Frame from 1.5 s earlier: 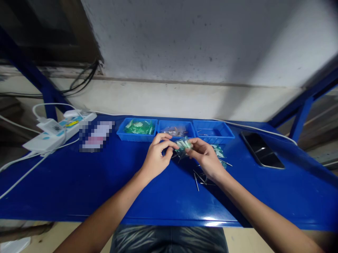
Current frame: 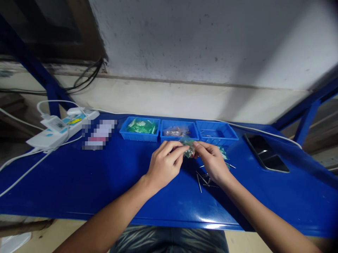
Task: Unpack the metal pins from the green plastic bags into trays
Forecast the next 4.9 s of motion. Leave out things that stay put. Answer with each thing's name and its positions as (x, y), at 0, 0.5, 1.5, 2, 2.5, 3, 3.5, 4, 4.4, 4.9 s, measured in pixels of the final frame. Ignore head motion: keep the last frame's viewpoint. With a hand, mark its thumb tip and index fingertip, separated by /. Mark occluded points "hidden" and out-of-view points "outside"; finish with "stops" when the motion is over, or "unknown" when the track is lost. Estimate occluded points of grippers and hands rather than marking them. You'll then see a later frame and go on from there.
green plastic bag of metal pins: (189, 148) (184, 148) (180, 149) (176, 142) (176, 138) (188, 142) (146, 123) hidden hidden hidden
green plastic bag of metal pins: (223, 153) (223, 153) (223, 153) (223, 153) (223, 153) (223, 153) (223, 153) (219, 152) (218, 151) (206, 155)
left hand: (181, 154)/(190, 149) (176, 142)/(177, 143) (180, 143)/(180, 147) (174, 140)/(173, 144) (173, 142)/(173, 138) (181, 152)/(185, 150) (145, 122)/(143, 121) (130, 124)/(129, 126) (145, 128)/(144, 122) (186, 157)/(189, 157)
right hand: (195, 142)/(191, 153) (195, 153)/(186, 147) (193, 153)/(182, 147) unknown

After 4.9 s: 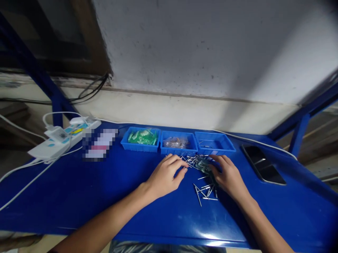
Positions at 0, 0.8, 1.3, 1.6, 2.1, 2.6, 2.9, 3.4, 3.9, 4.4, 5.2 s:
green plastic bag of metal pins: (205, 167) (168, 150) (175, 152) (171, 156) (180, 155) (173, 155) (179, 160) (173, 161) (177, 158) (175, 159) (175, 160)
left hand: (186, 170)/(189, 170) (164, 149)/(165, 153) (169, 160)/(175, 159) (165, 149)/(168, 157) (172, 162)/(178, 161) (171, 154)/(172, 154) (170, 161)/(177, 162) (168, 152)/(171, 155) (169, 159)/(172, 163) (169, 154)/(170, 157) (169, 154)/(172, 160)
right hand: (212, 164)/(210, 157) (174, 162)/(168, 162) (180, 154)/(180, 158) (177, 164)/(170, 162) (184, 151)/(180, 163) (180, 164)/(173, 152) (184, 153)/(181, 163) (183, 165)/(174, 159) (184, 151)/(183, 161) (185, 160)/(181, 159) (181, 161)/(180, 160)

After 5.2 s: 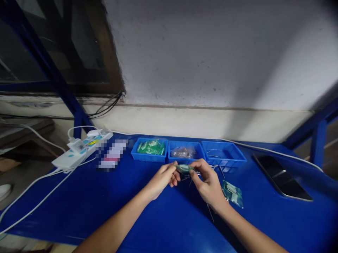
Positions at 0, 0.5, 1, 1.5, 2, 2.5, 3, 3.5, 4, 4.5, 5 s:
green plastic bag of metal pins: (184, 170) (184, 164) (182, 164) (135, 138) hidden hidden hidden hidden hidden hidden hidden
green plastic bag of metal pins: (233, 193) (233, 193) (233, 193) (233, 193) (233, 192) (234, 191) (180, 156) (177, 162) (182, 160) (174, 164) (179, 164)
left hand: (178, 163)/(181, 170) (178, 169)/(182, 168) (177, 164)/(180, 170) (135, 141)/(135, 136) (143, 144)/(142, 141) (142, 144)/(144, 137) (174, 169)/(174, 166) (173, 161)/(173, 162) (178, 166)/(181, 166) (173, 162)/(175, 167) (172, 162)/(177, 159)
right hand: (190, 171)/(189, 170) (191, 169)/(185, 169) (188, 177)/(178, 171) (187, 175)/(182, 172) (205, 161)/(200, 159) (228, 192)/(227, 180) (189, 158)/(187, 157) (183, 172)/(178, 172) (186, 165)/(182, 167) (184, 172)/(180, 162) (188, 167)/(188, 171)

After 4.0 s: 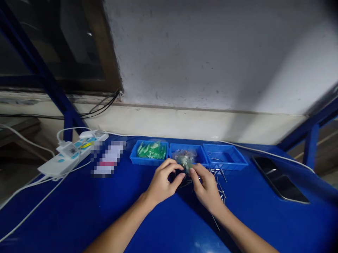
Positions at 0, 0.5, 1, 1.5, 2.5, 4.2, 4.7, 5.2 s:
green plastic bag of metal pins: (186, 166) (178, 170) (183, 170) (187, 170) (183, 167) (138, 142) (144, 147) (145, 148)
left hand: (182, 172)/(184, 172) (177, 168)/(178, 173) (176, 167)/(180, 164) (183, 180)/(189, 176) (177, 167)/(182, 170) (139, 141)/(140, 134) (139, 145)/(142, 143) unknown
right hand: (191, 170)/(186, 172) (188, 178)/(183, 167) (192, 174)/(193, 177) (191, 170)/(187, 175) (192, 175)/(184, 166) (185, 181)/(179, 174) stops

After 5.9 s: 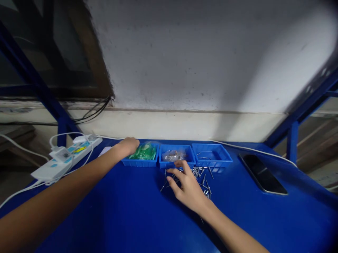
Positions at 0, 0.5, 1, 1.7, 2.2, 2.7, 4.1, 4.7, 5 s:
left hand: (132, 152)/(136, 150) (137, 148)/(139, 144) (164, 173)/(165, 174) (169, 170)/(173, 167) (168, 171)/(172, 171) (171, 174)/(177, 175) (167, 170)/(173, 170) (167, 166)/(165, 176) (169, 182)/(163, 183)
right hand: (170, 178)/(167, 172) (181, 165)/(177, 162) (176, 173)/(173, 172) (179, 166)/(180, 173) (178, 170)/(180, 177) (180, 165)/(186, 175) (179, 168)/(177, 169) (176, 172)/(174, 174) (205, 153)/(207, 163)

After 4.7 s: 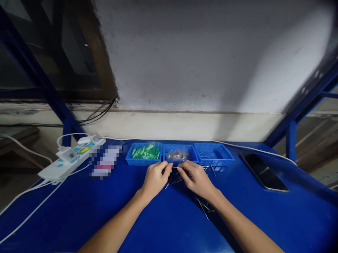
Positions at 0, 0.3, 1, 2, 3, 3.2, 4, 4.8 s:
left hand: (171, 164)/(169, 174) (173, 180)/(167, 181) (171, 162)/(172, 161) (168, 167)/(170, 172) (174, 170)/(173, 179) (173, 169)/(172, 179) (172, 167)/(175, 171) (172, 167)/(173, 172)
right hand: (180, 169)/(178, 171) (207, 151)/(209, 161) (173, 174)/(174, 174) (180, 169)/(180, 175) (181, 168)/(180, 165) (183, 168)/(182, 170) (179, 172)/(177, 173) (181, 168)/(179, 170)

